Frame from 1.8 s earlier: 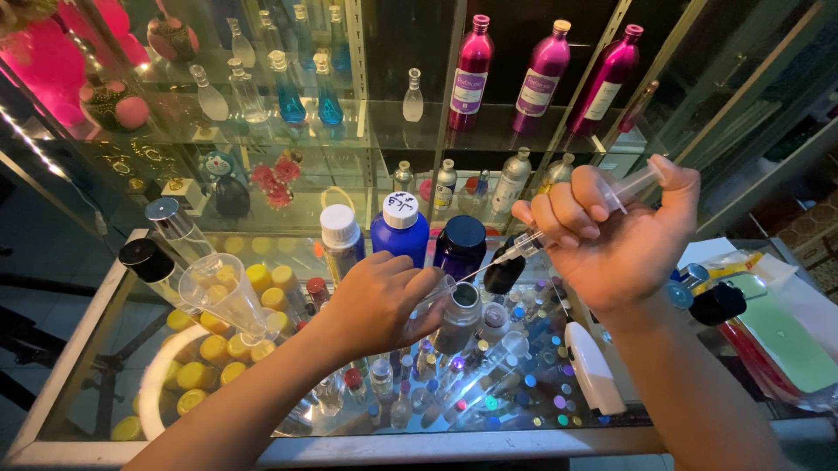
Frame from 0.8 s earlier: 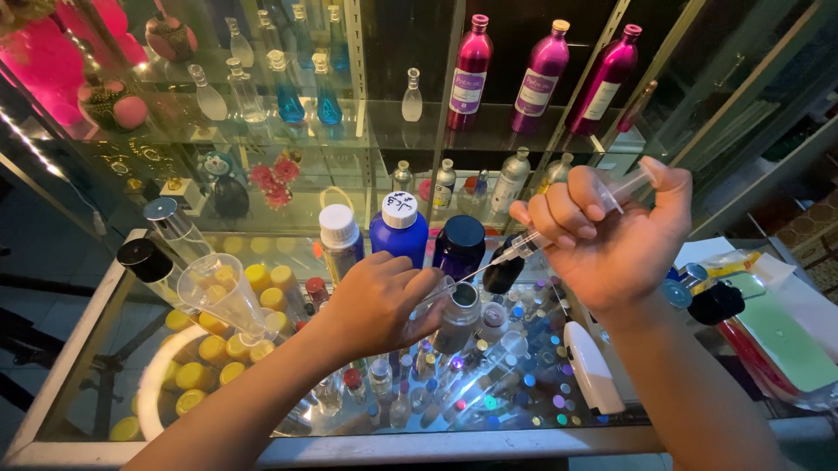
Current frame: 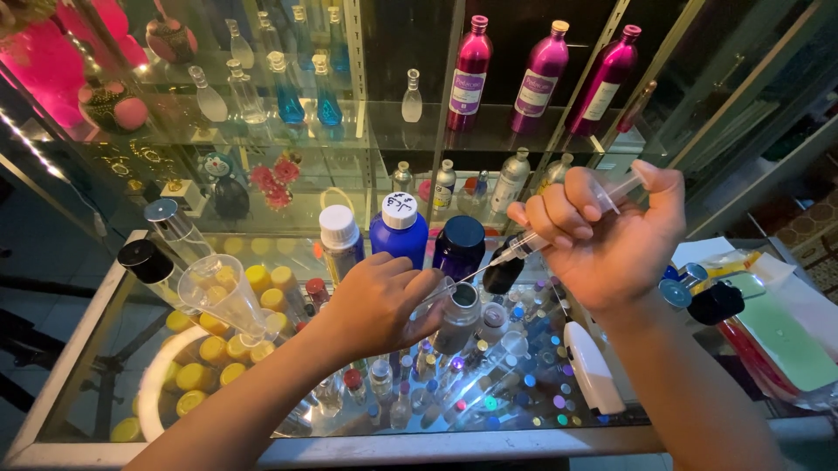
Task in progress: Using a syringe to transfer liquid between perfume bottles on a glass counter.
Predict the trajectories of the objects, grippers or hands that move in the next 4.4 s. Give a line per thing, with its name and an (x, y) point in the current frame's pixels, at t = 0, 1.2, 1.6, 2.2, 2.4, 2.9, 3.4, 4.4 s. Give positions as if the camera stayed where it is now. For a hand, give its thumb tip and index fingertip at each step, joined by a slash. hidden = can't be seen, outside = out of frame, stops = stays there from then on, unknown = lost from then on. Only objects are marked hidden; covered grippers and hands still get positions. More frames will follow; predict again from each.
clear plastic syringe with needle: (572, 218) (572, 220) (582, 220) (692, 349) (559, 423) (540, 391) (585, 328) (543, 246)
narrow plastic graduated cylinder: (419, 305) (420, 305) (421, 304) (375, 306) (388, 325) (484, 347) (539, 299) (478, 241)
conical plastic measuring cup: (229, 298) (229, 298) (229, 298) (229, 298) (229, 298) (229, 298) (220, 301) (392, 284)
left hand: (446, 305)/(435, 288) (445, 304)/(433, 288) (445, 302)/(433, 289) (399, 308)/(392, 275) (396, 325)/(394, 294) (395, 403)/(370, 250) (258, 303)/(220, 235) (415, 318)/(405, 243)
right hand: (645, 164)/(602, 223) (635, 168)/(603, 223) (654, 168)/(620, 221) (569, 432)/(584, 412) (457, 405)/(474, 351) (484, 369)/(473, 325) (505, 303)/(528, 279) (490, 251)/(486, 225)

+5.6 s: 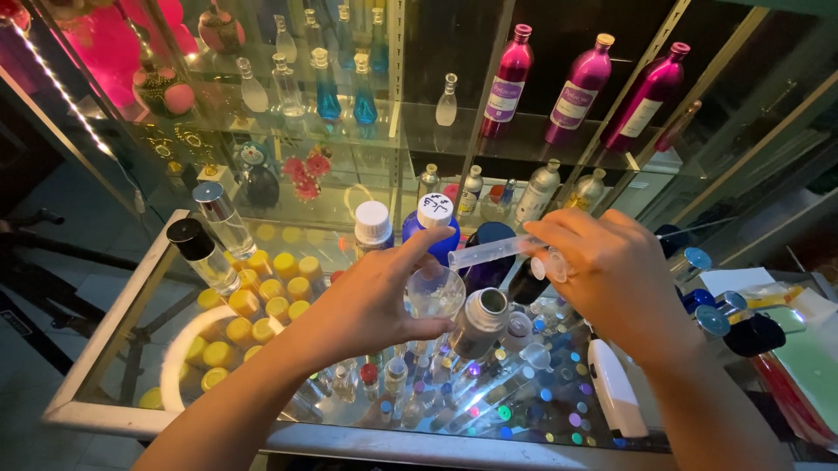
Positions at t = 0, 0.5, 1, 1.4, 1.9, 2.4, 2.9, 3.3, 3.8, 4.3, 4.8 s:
right hand: (548, 245)/(528, 229) (544, 245)/(531, 227) (542, 243)/(531, 226) (543, 243)/(531, 227) (539, 243)/(530, 228) (534, 243)/(530, 226) (529, 245)/(526, 229) (522, 249)/(523, 230) (523, 244)/(521, 226) (526, 239)/(526, 225) (516, 240)/(518, 228)

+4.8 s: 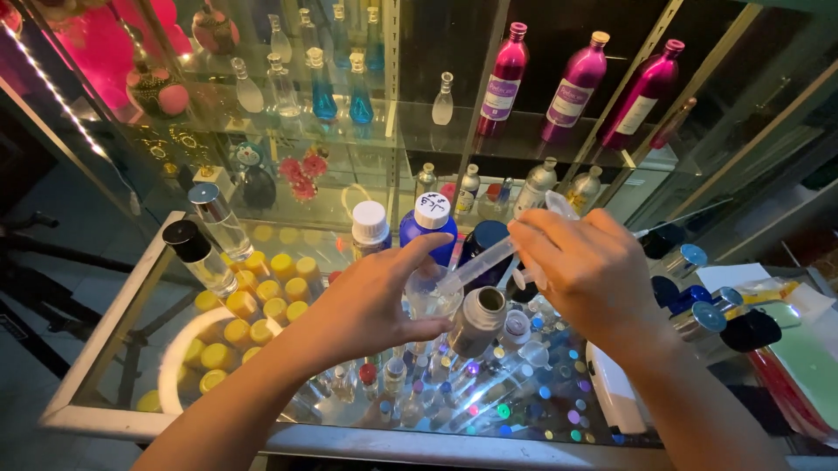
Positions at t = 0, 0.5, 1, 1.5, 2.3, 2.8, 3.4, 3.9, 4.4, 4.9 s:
clear plastic syringe with needle: (563, 264) (559, 267) (591, 265) (589, 278) (575, 358) (790, 344) (606, 245) (527, 252) stops
narrow plastic graduated cylinder: (498, 253) (495, 259) (515, 238) (513, 247) (464, 338) (353, 369) (431, 299) (438, 297) stops
conical plastic measuring cup: (432, 293) (431, 294) (397, 282) (313, 278) stops
left hand: (450, 333)/(452, 240) (446, 330)/(449, 252) (413, 317)/(421, 246) (343, 281)/(331, 210) (466, 387)/(473, 309) (383, 396)/(382, 344) (460, 301)/(450, 287) (462, 302)/(455, 295) stops
right hand: (513, 238)/(515, 226) (514, 249)/(507, 236) (537, 239)/(540, 224) (525, 259)/(537, 234) (502, 323)/(502, 298) outside/(813, 398) (658, 239)/(587, 210) (551, 229)/(527, 217) (541, 234)/(510, 233) (551, 230)/(501, 226)

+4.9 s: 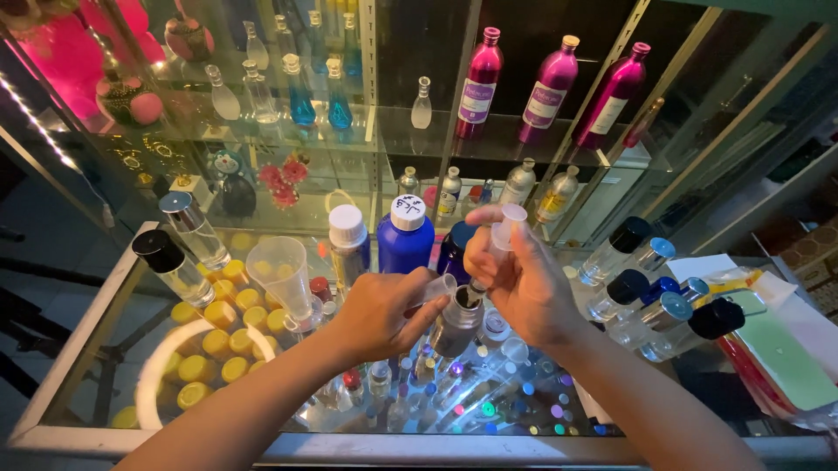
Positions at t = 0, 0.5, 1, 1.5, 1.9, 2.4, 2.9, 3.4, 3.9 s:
clear plastic syringe with needle: (496, 249) (500, 249) (511, 249) (534, 244) (581, 223) (652, 208) (623, 216) (598, 224) (594, 224)
right hand: (522, 223)/(475, 222) (528, 221)/(483, 247) (550, 221)/(498, 250) (590, 212)/(524, 246) (677, 185)/(588, 221) (796, 177)/(668, 198) (757, 179)/(654, 214) (707, 175)/(627, 224) (702, 174)/(624, 225)

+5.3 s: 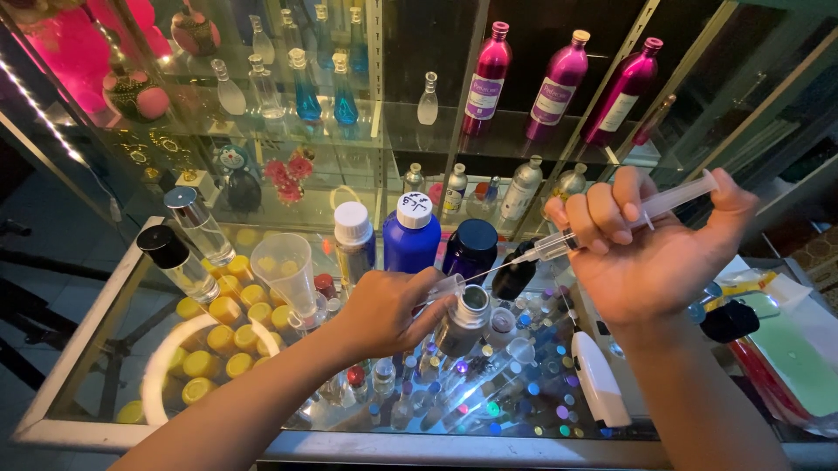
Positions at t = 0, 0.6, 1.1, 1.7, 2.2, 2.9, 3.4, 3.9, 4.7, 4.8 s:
right hand: (721, 174)/(640, 226) (717, 178)/(638, 229) (713, 179)/(638, 229) (718, 181)/(640, 229) (715, 182)/(639, 230) (715, 185)/(636, 230) (714, 186)/(637, 230) (708, 183)/(634, 231) (695, 184)/(635, 230) (694, 185)/(635, 230)

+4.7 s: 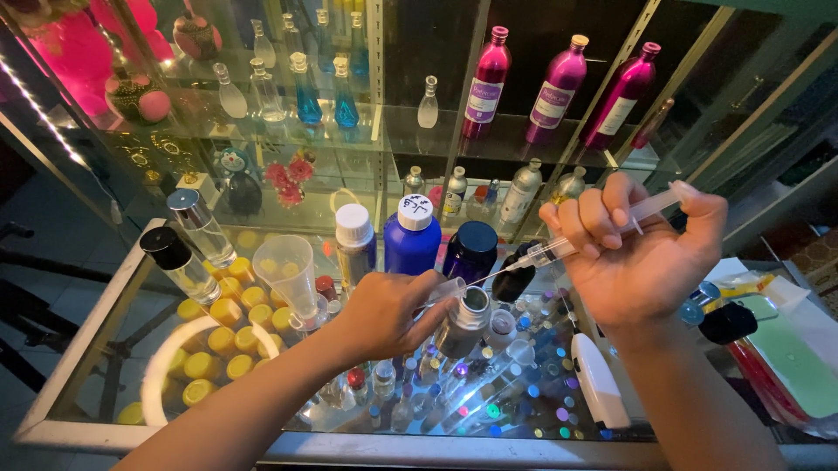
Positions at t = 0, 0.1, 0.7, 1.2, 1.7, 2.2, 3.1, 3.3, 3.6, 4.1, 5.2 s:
clear plastic syringe with needle: (597, 230) (597, 230) (595, 230) (594, 231) (592, 230) (591, 230) (587, 233) (599, 234) (750, 264) (562, 430) hidden
narrow plastic graduated cylinder: (429, 300) (429, 300) (429, 300) (429, 300) (430, 300) (429, 300) (429, 301) (429, 302) (424, 294) (413, 286) (438, 364)
left hand: (453, 308)/(432, 300) (453, 308)/(432, 300) (453, 308)/(435, 298) (453, 309)/(433, 300) (452, 308)/(435, 298) (452, 309)/(433, 299) (452, 310)/(436, 298) (452, 309)/(435, 299) (447, 300)/(434, 285) (438, 294)/(428, 287) (451, 378)/(442, 361)
right hand: (692, 187)/(633, 233) (690, 187)/(633, 232) (687, 186)/(634, 232) (680, 186)/(628, 229) (674, 187)/(629, 229) (671, 187)/(630, 229) (662, 194)/(627, 232) (678, 192)/(643, 233) outside/(807, 293) (542, 449)/(539, 447) (440, 390)/(434, 355)

